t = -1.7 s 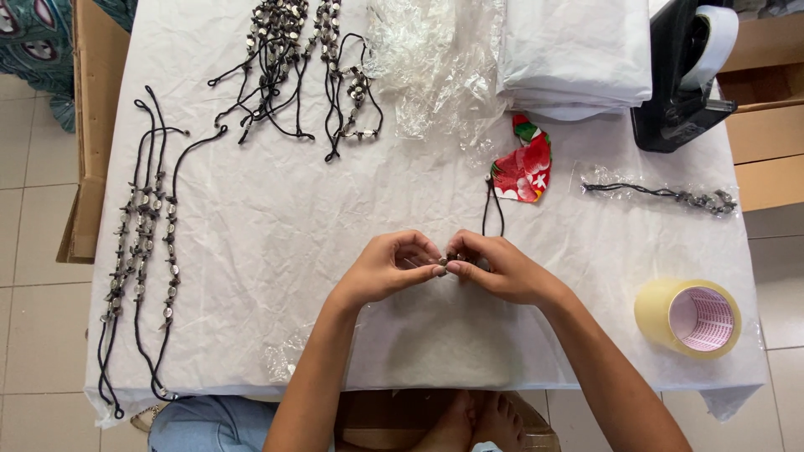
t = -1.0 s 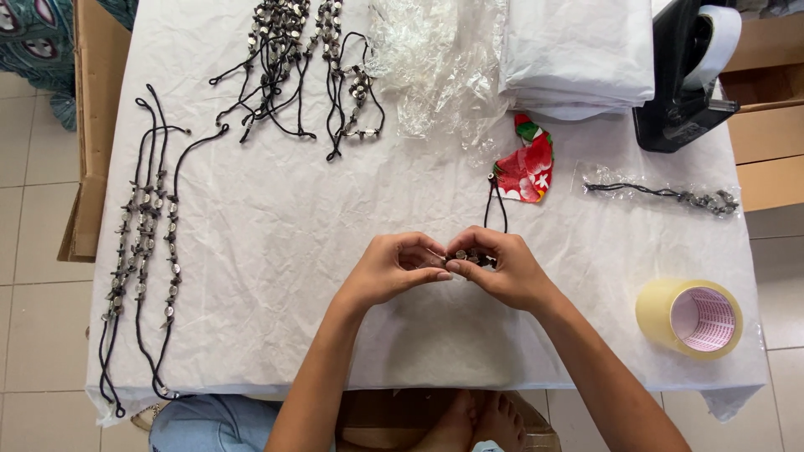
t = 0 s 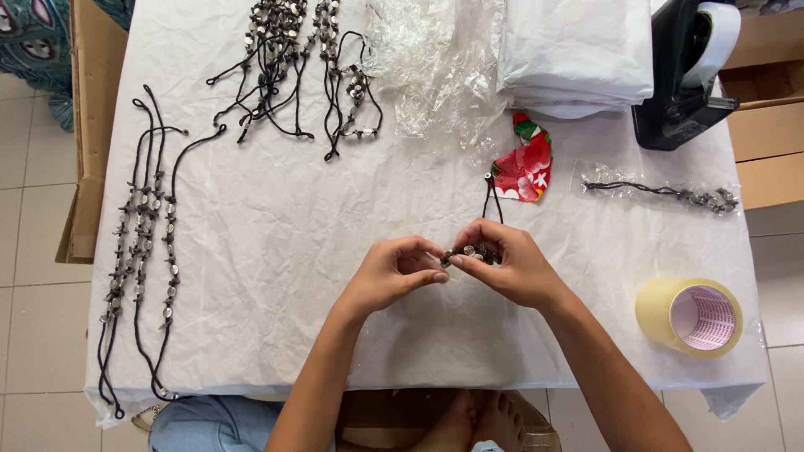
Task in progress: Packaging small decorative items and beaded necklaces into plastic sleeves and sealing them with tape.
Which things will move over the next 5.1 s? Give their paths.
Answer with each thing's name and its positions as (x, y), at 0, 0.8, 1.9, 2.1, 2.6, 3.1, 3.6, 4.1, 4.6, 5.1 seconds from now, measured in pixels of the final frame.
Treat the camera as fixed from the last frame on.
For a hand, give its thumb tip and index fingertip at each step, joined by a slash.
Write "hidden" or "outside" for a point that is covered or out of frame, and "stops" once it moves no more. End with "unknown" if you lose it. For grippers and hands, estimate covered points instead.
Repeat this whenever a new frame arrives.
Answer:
black cord necklace with silver beads: (479, 254) (486, 253) (484, 256) (480, 257) (480, 260) (479, 256) (481, 256) (479, 263) (455, 277) (447, 287)
clear plastic sleeve: (400, 305) (383, 324) (386, 338) (385, 338) (386, 337) (392, 339) (406, 346) (394, 340) (378, 338) (372, 341)
left hand: (444, 280)/(445, 256) (447, 278)/(437, 250) (450, 280)/(443, 249) (446, 276)/(440, 250) (448, 277)/(443, 249) (445, 273)/(435, 243) (446, 274)/(439, 251) (449, 280)/(445, 260) (438, 295)/(437, 277) (430, 304)/(424, 279)
right hand: (454, 259)/(454, 246) (462, 258)/(466, 247) (454, 269)/(454, 255) (462, 261)/(453, 257) (456, 264)/(450, 260) (457, 266)/(452, 256) (456, 267)/(453, 260) (449, 269)/(449, 266) (444, 276)/(444, 280) (441, 301)/(432, 272)

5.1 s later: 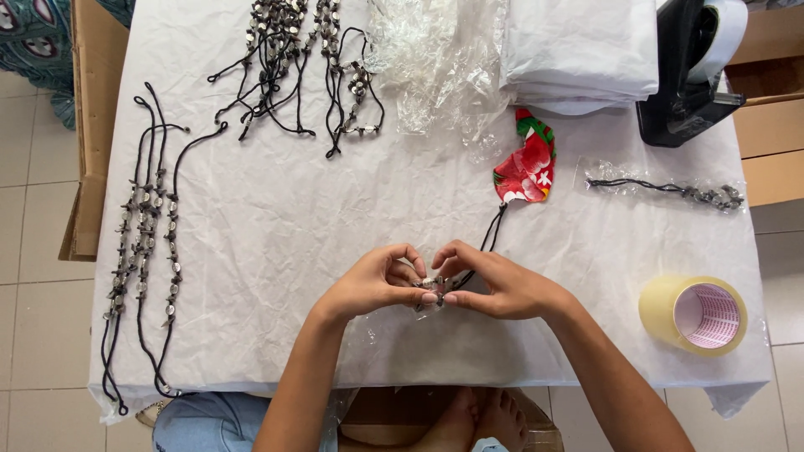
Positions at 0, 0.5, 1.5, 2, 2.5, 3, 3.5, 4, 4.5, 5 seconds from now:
black cord necklace with silver beads: (450, 285) (449, 279) (456, 260) (445, 259) (435, 268) (442, 266) (437, 272) (442, 267) (443, 270) (437, 275)
clear plastic sleeve: (374, 339) (376, 339) (396, 245) (360, 217) (354, 216) (358, 229) (358, 232) (359, 237) (350, 246) (345, 248)
left hand: (432, 302)/(427, 278) (433, 302)/(432, 270) (376, 239)/(381, 222) (407, 248)/(413, 233) (419, 257)/(409, 243) (431, 264)/(423, 253) (426, 265)/(422, 254) (439, 272)/(435, 259) (430, 274)/(430, 265) (419, 270)/(419, 262)
right hand: (444, 299)/(435, 270) (437, 281)/(450, 283) (458, 266)/(459, 258) (439, 263)/(440, 255) (436, 274)/(440, 264) (437, 274)/(452, 259) (437, 278)/(437, 263) (438, 269)/(441, 253) (439, 270)/(444, 259) (430, 293)/(440, 276)

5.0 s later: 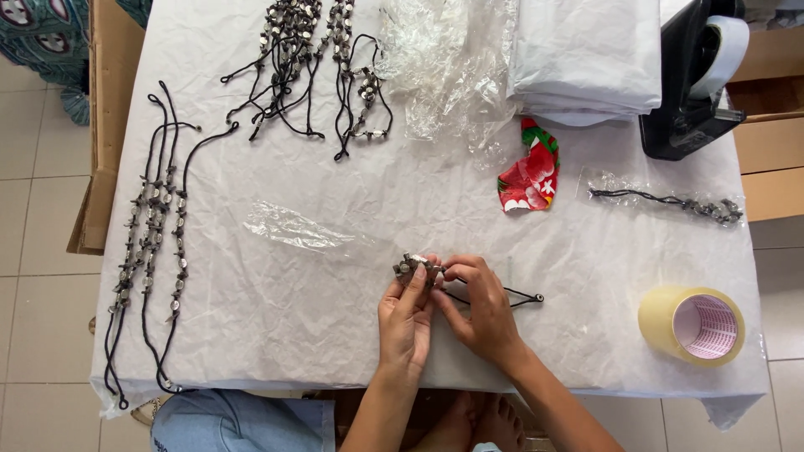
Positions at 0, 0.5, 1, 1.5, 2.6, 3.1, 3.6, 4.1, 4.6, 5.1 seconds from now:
black cord necklace with silver beads: (441, 274) (439, 275) (438, 268) (457, 266) (442, 279) (441, 280) (434, 280) (433, 278) (453, 275) (488, 242)
clear plastic sleeve: (352, 245) (349, 247) (354, 246) (410, 276) (367, 258) (371, 248) (353, 256) (359, 263) (374, 279) (402, 260)
left hand: (423, 269)/(423, 261) (429, 269)/(429, 262) (424, 272)/(442, 255) (392, 265)/(406, 248) (418, 272)/(422, 250) (425, 277)/(440, 265) (407, 268)/(416, 257) (423, 277)/(429, 265) (412, 275)/(416, 255) (339, 263)/(349, 242)
right hand: (434, 291)/(444, 275) (434, 284)/(432, 270) (433, 288)/(428, 256) (456, 268)/(451, 262) (444, 302)/(437, 298) (462, 314)/(429, 278) (456, 294)/(433, 282) (441, 289)/(442, 284) (465, 275)/(461, 275) (505, 245)/(501, 245)

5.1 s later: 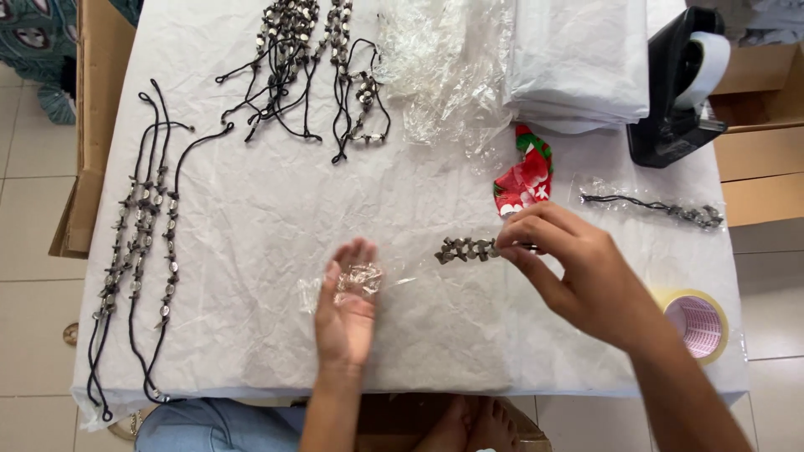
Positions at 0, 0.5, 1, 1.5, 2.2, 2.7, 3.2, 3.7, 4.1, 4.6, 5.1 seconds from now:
black cord necklace with silver beads: (490, 249) (496, 225) (467, 258) (466, 257) (466, 251) (471, 218) (469, 236) (471, 219) (468, 205) (482, 207) (470, 226)
clear plastic sleeve: (404, 266) (437, 252) (421, 303) (417, 302) (413, 299) (434, 266) (429, 268) (428, 236) (433, 221) (443, 214) (428, 228)
left hand: (336, 269)/(345, 248) (313, 232)/(340, 194) (464, 269)/(483, 285) (465, 265)/(497, 271) (475, 257)/(512, 262) (458, 220)/(526, 198) (466, 194)/(524, 214) (459, 242)/(461, 243) (446, 226)/(438, 215) (446, 228)/(442, 208) (440, 242)/(442, 225)
right hand: (507, 251)/(503, 251) (524, 202)/(507, 216) (501, 236)/(489, 210) (529, 219)/(520, 228) (506, 220)/(501, 225) (505, 155)/(526, 122) (492, 189)/(486, 194) (531, 184)/(545, 184) (524, 186)/(537, 182) (547, 196)/(561, 181) (509, 235)/(486, 200)

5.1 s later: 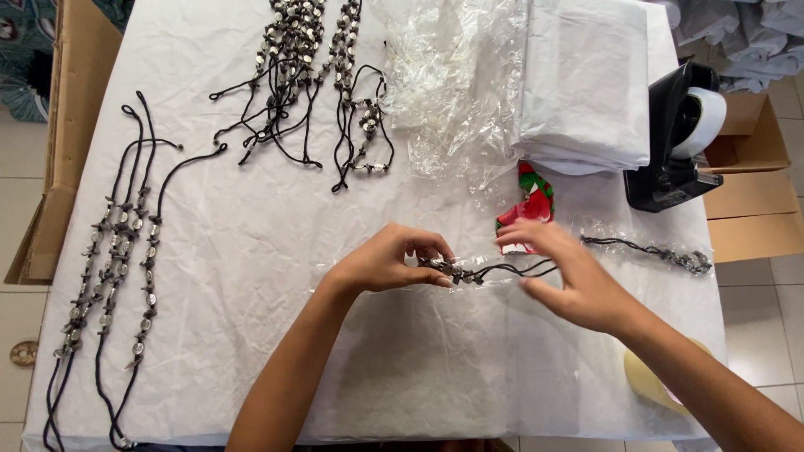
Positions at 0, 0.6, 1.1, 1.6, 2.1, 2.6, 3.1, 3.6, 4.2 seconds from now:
black cord necklace with silver beads: (481, 271) (495, 264) (506, 251) (514, 249) (524, 235) (525, 238) (507, 243) (490, 242) (502, 262)
clear plastic sleeve: (437, 271) (444, 265) (457, 257) (467, 258) (486, 247) (501, 247) (492, 256) (476, 254) (496, 269)
left hand: (449, 286)/(451, 268) (451, 317)/(451, 261) (461, 268)/(441, 258) (465, 272)/(445, 264) (467, 270)/(454, 257) (457, 292)/(458, 270) (448, 277)/(450, 270) (424, 275)/(434, 269) (428, 293)/(457, 272)
right hand: (521, 283)/(497, 245) (523, 269)/(531, 265) (570, 236)/(580, 239) (582, 250)/(587, 236) (616, 204)/(621, 222) (632, 198)/(638, 203) (600, 204)/(603, 212) (590, 208)/(587, 224) (598, 218)/(585, 222)

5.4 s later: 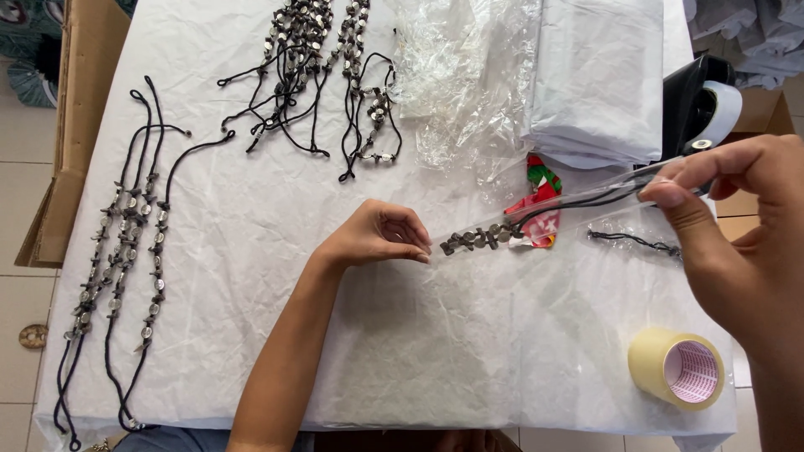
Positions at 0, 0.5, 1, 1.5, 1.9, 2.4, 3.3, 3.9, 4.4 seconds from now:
black cord necklace with silver beads: (525, 221) (517, 228) (506, 232) (506, 236) (501, 245) (488, 237) (481, 236) (479, 230) (473, 254)
clear plastic sleeve: (521, 227) (519, 231) (523, 225) (526, 226) (524, 234) (523, 230) (528, 217) (535, 211) (517, 237)
left hand: (426, 260)/(427, 246) (431, 262)/(429, 248) (427, 260)/(427, 248) (428, 259)/(429, 248) (446, 280)/(467, 249) (440, 271)/(462, 260) (437, 251)/(453, 250) (434, 249)/(446, 248) (449, 268)/(460, 260)
right hand: (649, 180)/(677, 186) (650, 194)/(680, 206) (651, 188)/(692, 196) (657, 194)/(693, 200) (619, 198)/(647, 208) (649, 183)/(676, 179) (654, 179)/(677, 189) (664, 155)/(683, 170) (626, 164)/(648, 183)

